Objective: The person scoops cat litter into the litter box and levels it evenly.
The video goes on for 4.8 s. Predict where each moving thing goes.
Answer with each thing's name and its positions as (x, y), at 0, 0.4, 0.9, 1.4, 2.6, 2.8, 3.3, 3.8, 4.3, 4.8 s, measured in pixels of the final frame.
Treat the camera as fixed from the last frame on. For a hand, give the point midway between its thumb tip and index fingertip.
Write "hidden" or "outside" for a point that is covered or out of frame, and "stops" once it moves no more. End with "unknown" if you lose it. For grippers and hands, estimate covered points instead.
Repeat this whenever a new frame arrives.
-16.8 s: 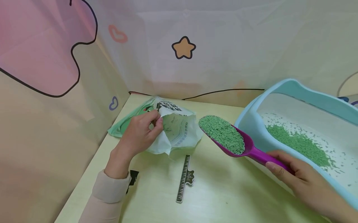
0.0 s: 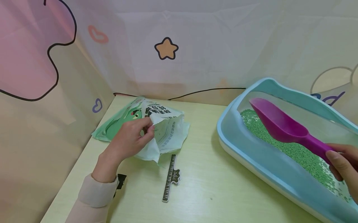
purple plastic scoop: (294, 131) (275, 131) (247, 138) (228, 146) (214, 148) (214, 148) (213, 150) (212, 152) stops
right hand: (316, 146) (295, 149) (264, 158) (245, 163) (225, 164) (224, 163) (224, 163) (223, 170) (223, 174) (223, 173)

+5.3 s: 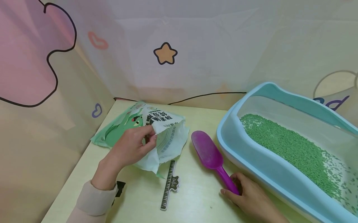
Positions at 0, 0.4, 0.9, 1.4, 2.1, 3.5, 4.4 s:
left hand: (157, 138) (158, 140) (166, 139) (169, 143) (175, 153) (171, 161) (169, 166)
right hand: (223, 181) (223, 180) (223, 179) (224, 177) (224, 178) (224, 179) (192, 187)

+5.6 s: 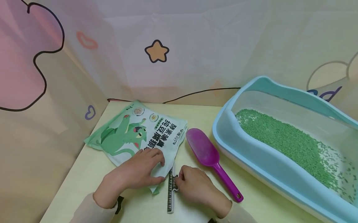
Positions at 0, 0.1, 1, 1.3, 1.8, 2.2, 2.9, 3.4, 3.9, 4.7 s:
black and white bag clip: (172, 187) (175, 189) (184, 181) (183, 181) (180, 184) (173, 185) (173, 181) (176, 181) (173, 182) (168, 169)
left hand: (166, 169) (166, 169) (167, 169) (166, 172) (165, 173) (162, 175) (163, 175) (162, 172) (163, 171) (160, 174)
right hand: (180, 176) (182, 177) (189, 164) (190, 164) (188, 166) (182, 168) (182, 166) (185, 165) (182, 167) (179, 159)

